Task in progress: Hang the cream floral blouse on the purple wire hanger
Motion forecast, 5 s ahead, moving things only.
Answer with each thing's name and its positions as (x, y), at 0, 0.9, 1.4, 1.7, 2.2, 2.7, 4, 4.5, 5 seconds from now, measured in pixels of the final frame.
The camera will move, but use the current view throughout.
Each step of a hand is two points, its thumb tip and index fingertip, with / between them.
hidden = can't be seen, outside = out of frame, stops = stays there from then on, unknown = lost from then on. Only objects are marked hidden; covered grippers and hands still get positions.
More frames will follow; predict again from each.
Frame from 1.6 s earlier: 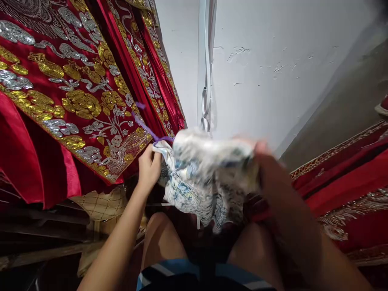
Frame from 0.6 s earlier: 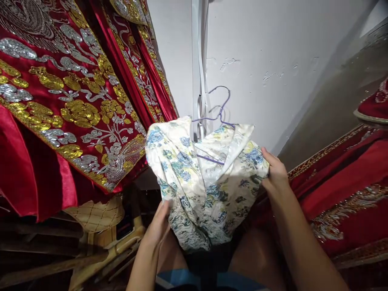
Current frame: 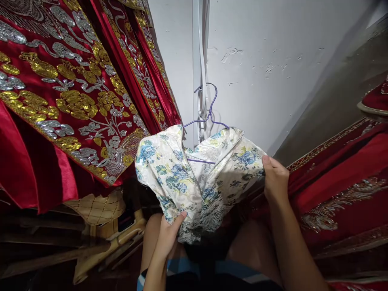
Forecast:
cream floral blouse: (199, 182) (193, 179) (191, 181) (199, 176) (205, 173) (203, 168) (207, 179) (211, 204) (221, 230)
left hand: (187, 210)/(184, 198) (198, 218)/(195, 207) (179, 210)/(175, 208) (196, 215)/(188, 210) (215, 209)/(216, 215) (210, 199)/(214, 197) (154, 171)/(154, 175) (228, 203)/(231, 215) (208, 236)/(214, 232)
right hand: (265, 156)/(258, 158) (212, 198)/(213, 209) (212, 209)/(215, 217) (210, 214)/(210, 220) (218, 178)/(219, 186) (222, 150)/(218, 155) (217, 197)/(224, 205) unknown

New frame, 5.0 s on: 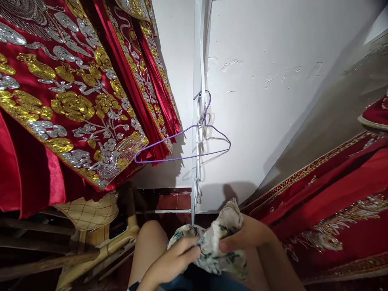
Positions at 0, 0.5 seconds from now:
cream floral blouse: (215, 244) (190, 203)
left hand: (202, 250)/(208, 245) (149, 220)/(152, 221)
right hand: (223, 256)/(219, 250) (209, 162)/(210, 142)

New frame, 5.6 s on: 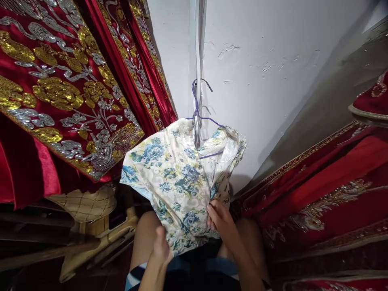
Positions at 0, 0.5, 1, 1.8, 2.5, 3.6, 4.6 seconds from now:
cream floral blouse: (185, 184) (190, 178) (197, 172) (197, 168) (196, 160) (198, 172) (211, 250)
left hand: (181, 222)/(182, 206) (163, 210)/(154, 206) (203, 213)/(200, 222) (185, 193)/(173, 185) (193, 187)/(179, 180) (140, 175)/(143, 171) (205, 232)/(203, 245)
right hand: (207, 205)/(210, 216) (202, 216)/(204, 228) (204, 184)/(205, 195) (206, 142)/(205, 151) (204, 149)/(204, 156) (201, 195)/(207, 204) (222, 237)/(209, 250)

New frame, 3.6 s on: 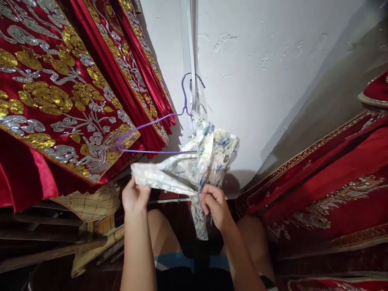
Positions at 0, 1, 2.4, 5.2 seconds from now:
cream floral blouse: (197, 171) (211, 250) (191, 187) (184, 194)
purple wire hanger: (179, 133) (179, 133) (218, 133) hidden
left hand: (140, 175)/(143, 171) (204, 232)/(203, 244) (156, 155)/(158, 159) unknown
right hand: (200, 195)/(206, 203) (221, 238)/(209, 249) (226, 163)/(231, 167) (257, 160)/(250, 168)

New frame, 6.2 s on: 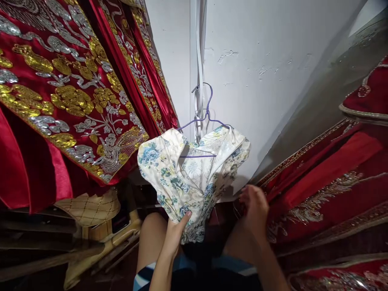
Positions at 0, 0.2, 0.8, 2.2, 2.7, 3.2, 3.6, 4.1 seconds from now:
cream floral blouse: (193, 179) (186, 178) (202, 172) (196, 159) (212, 176) (220, 209) (223, 236) (195, 188)
left hand: (191, 209)/(184, 197) (195, 212)/(189, 201) (207, 209)/(209, 207) (145, 124)/(148, 127) (168, 184)/(169, 175) (225, 200)/(230, 204) (205, 242)/(204, 247) (159, 194)/(162, 190)
right hand: (247, 185)/(243, 187) (205, 195)/(206, 207) (210, 207)/(208, 219) (206, 169)/(206, 179) (218, 190)/(218, 202) (233, 196)/(211, 203) (229, 233)/(227, 221) (213, 151)/(209, 139)

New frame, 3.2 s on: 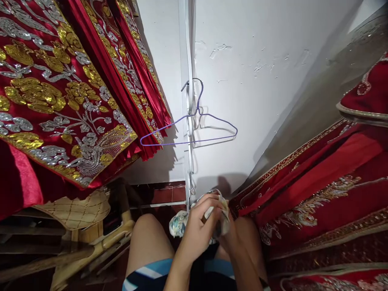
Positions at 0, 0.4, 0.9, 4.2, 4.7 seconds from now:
cream floral blouse: (209, 214) (212, 243) (185, 191) hidden hidden
left hand: (214, 205)/(219, 210) (194, 248)/(193, 254) (145, 199)/(150, 193) unknown
right hand: (224, 200)/(202, 207) (218, 241)/(217, 227) (205, 152)/(202, 140) unknown

